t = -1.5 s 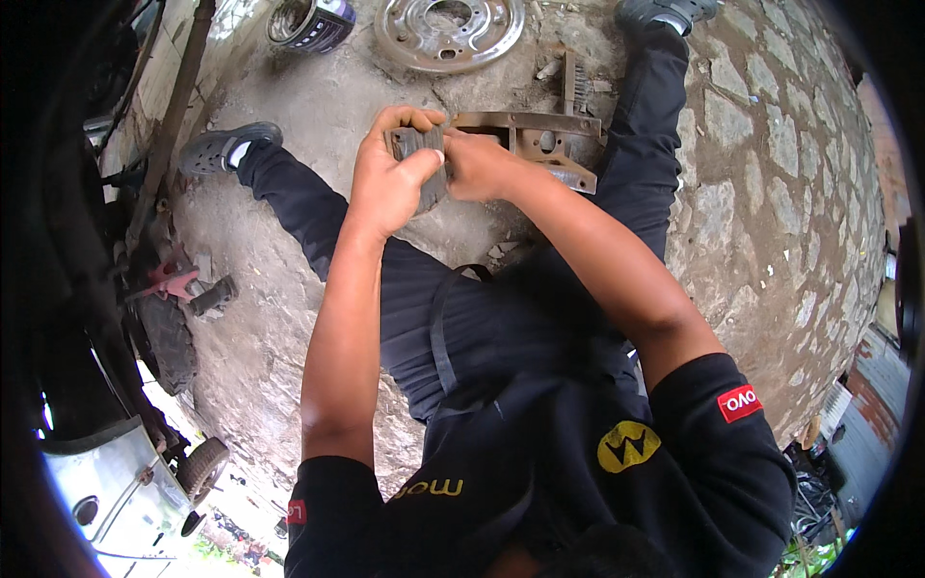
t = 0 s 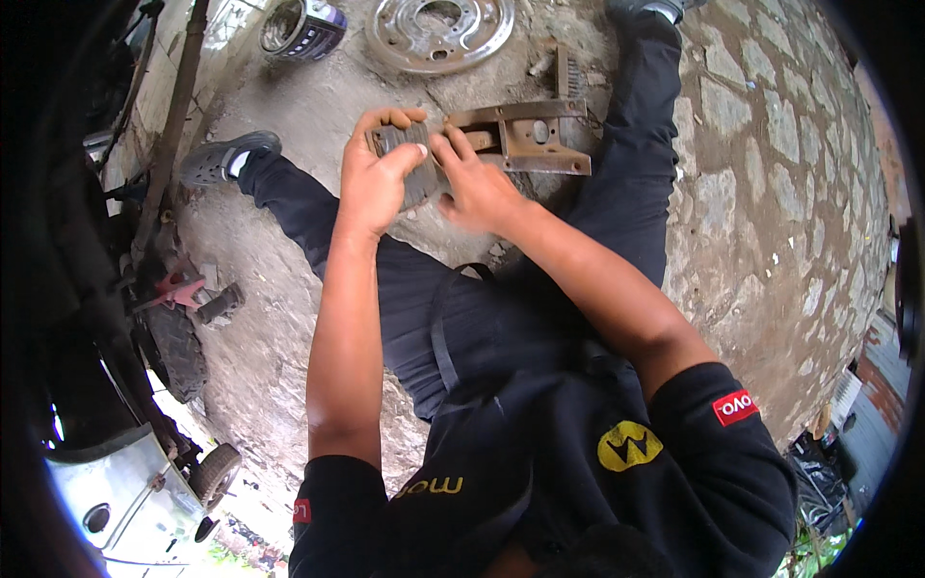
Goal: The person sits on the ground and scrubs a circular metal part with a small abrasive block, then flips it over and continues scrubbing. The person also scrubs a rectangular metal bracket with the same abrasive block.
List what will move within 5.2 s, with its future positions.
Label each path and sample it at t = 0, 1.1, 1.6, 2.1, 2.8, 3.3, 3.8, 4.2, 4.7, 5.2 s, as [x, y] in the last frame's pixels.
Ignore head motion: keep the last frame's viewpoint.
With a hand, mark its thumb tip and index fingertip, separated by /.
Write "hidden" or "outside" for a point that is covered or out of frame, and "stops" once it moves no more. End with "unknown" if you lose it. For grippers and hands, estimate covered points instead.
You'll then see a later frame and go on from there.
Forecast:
rusty metal pedal and bracket assembly: [494, 140] [496, 136] [478, 135] [466, 133] [485, 109] [484, 91] [467, 102] [449, 103] [471, 105] [463, 104]
small piece of sandpaper: hidden hidden [431, 129] [414, 122] [445, 106] [462, 108] [478, 126] [458, 118] hidden hidden
left hand: [418, 150]/[409, 122] [412, 145]/[401, 119] [400, 131]/[388, 108] [384, 123]/[372, 108] [387, 75]/[390, 71] [430, 55]/[409, 55] [389, 50]/[408, 67] [385, 57]/[391, 78] [462, 41]/[443, 79] [429, 42]/[417, 82]
right hand: [446, 199]/[434, 138] [448, 186]/[434, 125] [435, 213]/[430, 137] [433, 199]/[424, 130] [467, 154]/[456, 117] [469, 113]/[460, 103] [488, 130]/[479, 114] [461, 161]/[453, 122] [474, 158]/[453, 128] [456, 154]/[435, 125]

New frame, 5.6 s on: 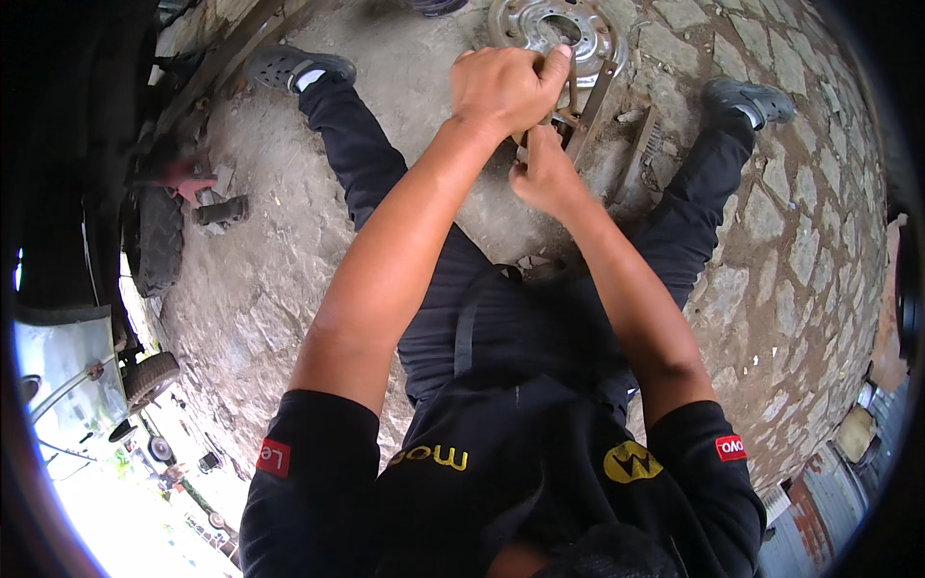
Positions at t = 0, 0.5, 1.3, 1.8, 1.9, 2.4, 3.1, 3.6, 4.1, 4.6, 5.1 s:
rusty metal pedal and bracket assembly: [569, 118] [559, 116] [569, 113] [576, 113] [573, 115] [575, 117] [574, 116] [572, 116] [581, 116] [587, 114] [588, 110]
small piece of sandpaper: hidden hidden hidden hidden hidden [539, 139] [547, 134] [548, 135] [558, 133] hidden hidden
left hand: [569, 55]/[536, 85] [552, 44]/[528, 79] [569, 45]/[538, 80] [571, 45]/[541, 78] [570, 46]/[539, 79] [574, 45]/[543, 77] [578, 48]/[545, 78] [578, 48]/[545, 77] [587, 46]/[553, 77] [597, 54]/[558, 82] [591, 50]/[557, 81]
right hand: [515, 168]/[524, 129] [495, 173]/[529, 116] [513, 187]/[549, 123] [520, 179]/[552, 120] [517, 182]/[542, 120] [535, 168]/[533, 125] [546, 164]/[535, 121] [548, 171]/[545, 131] [554, 168]/[550, 122] [557, 165]/[550, 125] [548, 165]/[546, 129]

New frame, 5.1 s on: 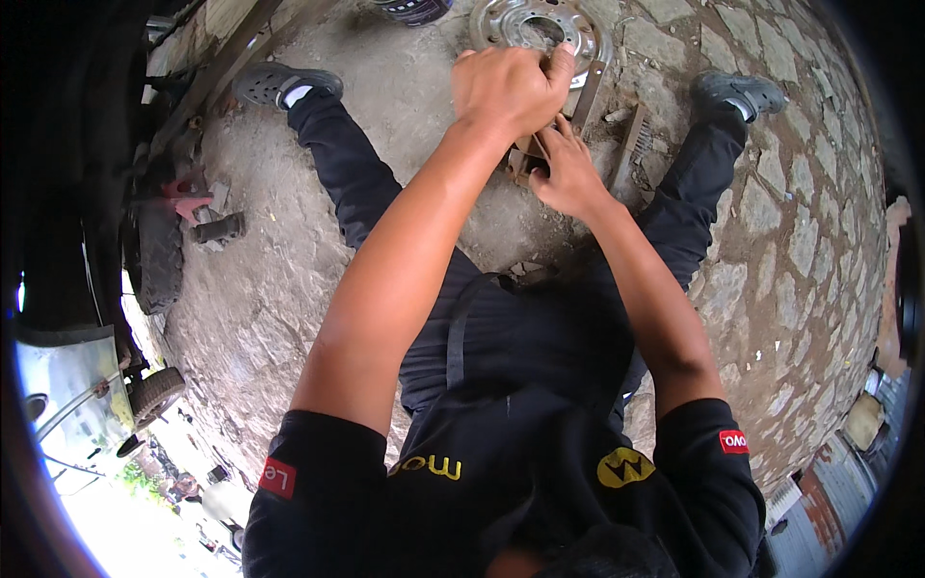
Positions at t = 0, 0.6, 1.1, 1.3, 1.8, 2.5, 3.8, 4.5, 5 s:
rusty metal pedal and bracket assembly: [568, 113] [562, 119] [560, 119] [556, 118] [553, 119] [556, 119] [543, 138] [543, 137] [550, 133]
left hand: [566, 52]/[536, 85] [566, 46]/[532, 79] [556, 44]/[524, 77] [561, 44]/[527, 75] [547, 39]/[521, 71] [546, 43]/[520, 73] [508, 83]/[492, 111] [511, 71]/[496, 102] [534, 75]/[510, 104]
right hand: [534, 170]/[530, 134] [526, 177]/[524, 131] [523, 161]/[517, 117] [522, 172]/[522, 124] [494, 174]/[514, 124] [513, 190]/[532, 126] [493, 196]/[500, 132] [480, 192]/[497, 140] [496, 162]/[505, 131]

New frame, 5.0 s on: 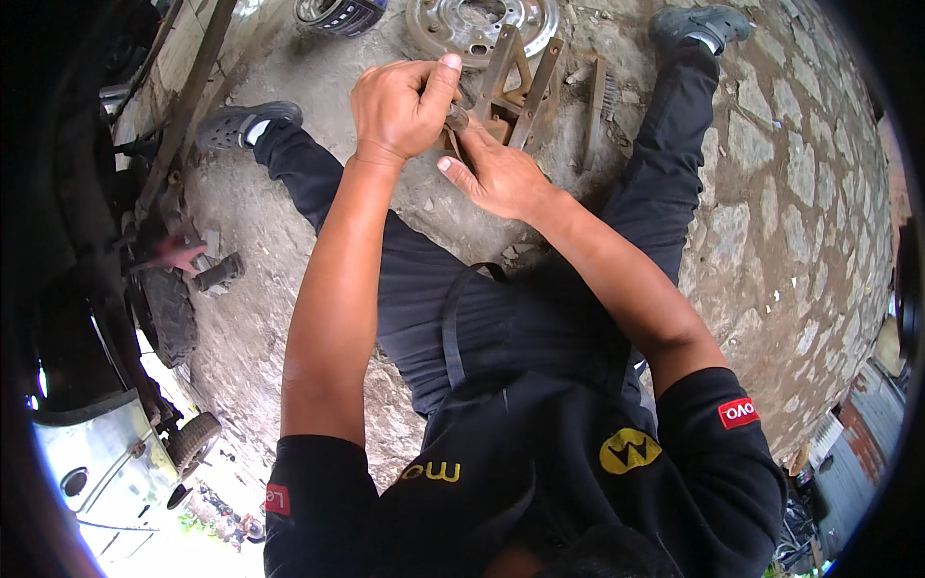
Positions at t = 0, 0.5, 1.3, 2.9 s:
small piece of sandpaper: hidden [462, 131] [470, 131] [498, 128]
left hand: [462, 58]/[450, 93] [465, 54]/[452, 85] [466, 49]/[455, 86] [479, 27]/[462, 71]
right hand: [456, 153]/[461, 119] [469, 144]/[467, 118] [475, 139]/[475, 115] [464, 182]/[506, 127]

